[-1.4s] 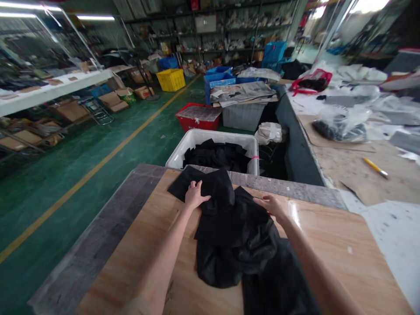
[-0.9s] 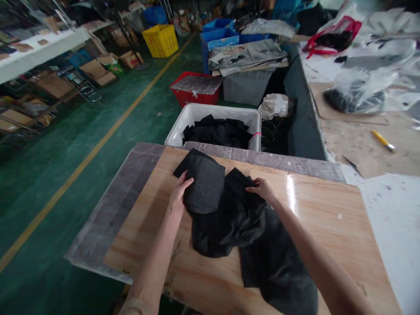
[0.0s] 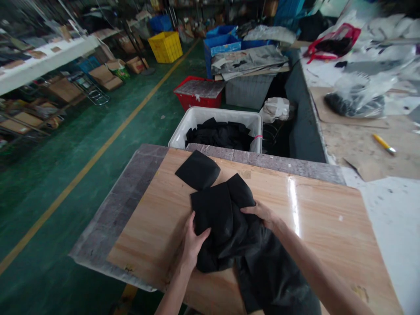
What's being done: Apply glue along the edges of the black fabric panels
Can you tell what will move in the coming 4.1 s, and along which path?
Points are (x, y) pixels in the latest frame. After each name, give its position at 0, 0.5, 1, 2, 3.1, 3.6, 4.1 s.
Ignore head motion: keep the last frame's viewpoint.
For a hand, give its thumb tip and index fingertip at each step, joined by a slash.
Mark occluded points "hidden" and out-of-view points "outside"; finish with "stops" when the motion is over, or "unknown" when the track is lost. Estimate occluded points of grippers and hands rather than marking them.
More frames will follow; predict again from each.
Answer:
bundle of black fabric panels: (224, 223) (221, 160) (219, 139) (219, 139) (219, 139) (219, 139) hidden
black fabric panel: hidden (246, 194) (240, 160) (251, 119) hidden hidden hidden
small stack of black fabric panels: (276, 280) (276, 280) (276, 280) (276, 280) outside outside outside
left hand: (207, 226)/(195, 212) (199, 158)/(183, 141) (205, 185)/(198, 171) (179, 178)/(180, 174) (211, 264)/(212, 249) (216, 261)/(215, 248) outside
right hand: (240, 211)/(238, 203) (237, 143)/(239, 141) (247, 184)/(247, 177) (251, 134)/(253, 133) (273, 260)/(266, 236) unknown

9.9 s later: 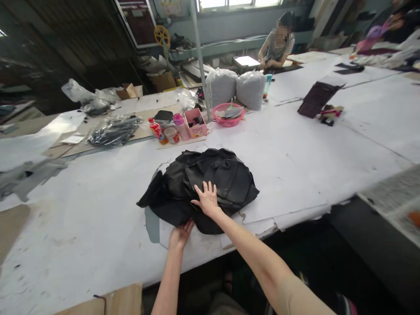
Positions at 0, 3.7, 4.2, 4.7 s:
large pile of black fabric panels: (200, 188) (150, 170) stops
small amber glue squeeze bottle: (415, 219) (264, 170) (227, 204) (223, 222)
green nozzle cap: hidden (265, 162) (228, 188) (218, 202)
small crumpled black scrap: hidden (269, 150) (222, 166) (207, 183)
left hand: (182, 217)/(183, 211) (276, 175)/(258, 164) (250, 206)/(233, 192) (251, 231)/(229, 203)
right hand: (191, 200)/(194, 185) (266, 163)/(265, 166) (230, 201)/(231, 196) (221, 218)/(220, 212)

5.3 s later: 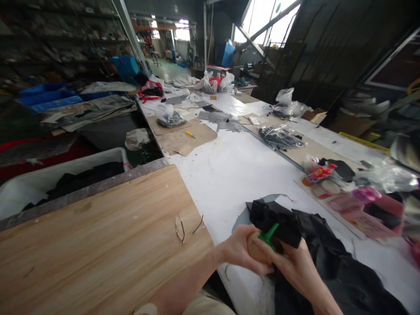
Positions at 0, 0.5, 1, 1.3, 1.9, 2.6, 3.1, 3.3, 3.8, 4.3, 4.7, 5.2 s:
small amber glue squeeze bottle: (258, 247) (239, 201) (243, 213) (238, 203) (236, 191) (238, 201) (229, 202) stops
green nozzle cap: (267, 236) (245, 188) (246, 195) (240, 189) (240, 178) (245, 172) (237, 186) (237, 186) (237, 188) (240, 190) stops
small crumpled black scrap: (279, 223) (253, 180) (245, 185) (241, 182) (241, 172) (243, 166) (237, 181) stops
left hand: (272, 278)/(271, 254) (247, 215)/(244, 197) (245, 224)/(253, 218) (248, 211)/(244, 202) (245, 198)/(240, 191) (244, 205)/(243, 201) (235, 204)/(230, 198) (235, 207)/(230, 199) (234, 186)/(235, 186) (236, 187)/(234, 189) (224, 189)/(221, 190) (223, 191)/(221, 192)
right hand: (258, 245)/(258, 240) (238, 192)/(240, 199) (239, 201)/(241, 206) (235, 194)/(241, 201) (235, 184)/(244, 191) (244, 173)/(238, 180) (231, 189)/(238, 194) (232, 190)/(237, 197) (233, 193)/(236, 199) (282, 183)/(283, 184) (328, 166)/(335, 167) (326, 168)/(328, 168)

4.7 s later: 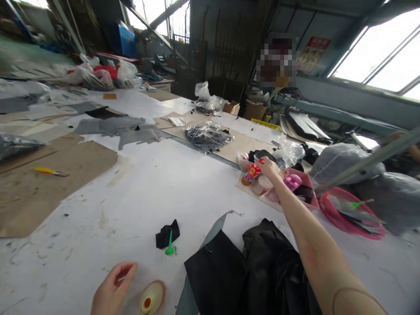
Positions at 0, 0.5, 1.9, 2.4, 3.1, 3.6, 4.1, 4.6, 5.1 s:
plastic bottle with red label: (253, 172) (252, 175) outside hidden outside hidden outside outside outside
red bottle cap: (262, 162) (262, 166) hidden hidden outside hidden outside outside outside
left hand: (136, 265)/(134, 267) (118, 299)/(117, 297) outside unknown

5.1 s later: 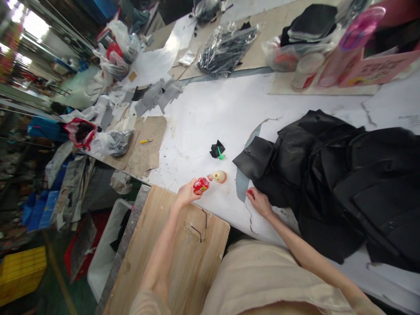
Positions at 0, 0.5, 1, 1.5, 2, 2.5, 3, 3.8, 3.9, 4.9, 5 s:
left hand: (201, 194)/(199, 187) (199, 193)/(198, 185) (198, 191)/(197, 184) (197, 191)/(196, 183) (198, 190)/(197, 183) (198, 190)/(196, 182) (198, 190)/(197, 182) (196, 190)/(195, 182) stops

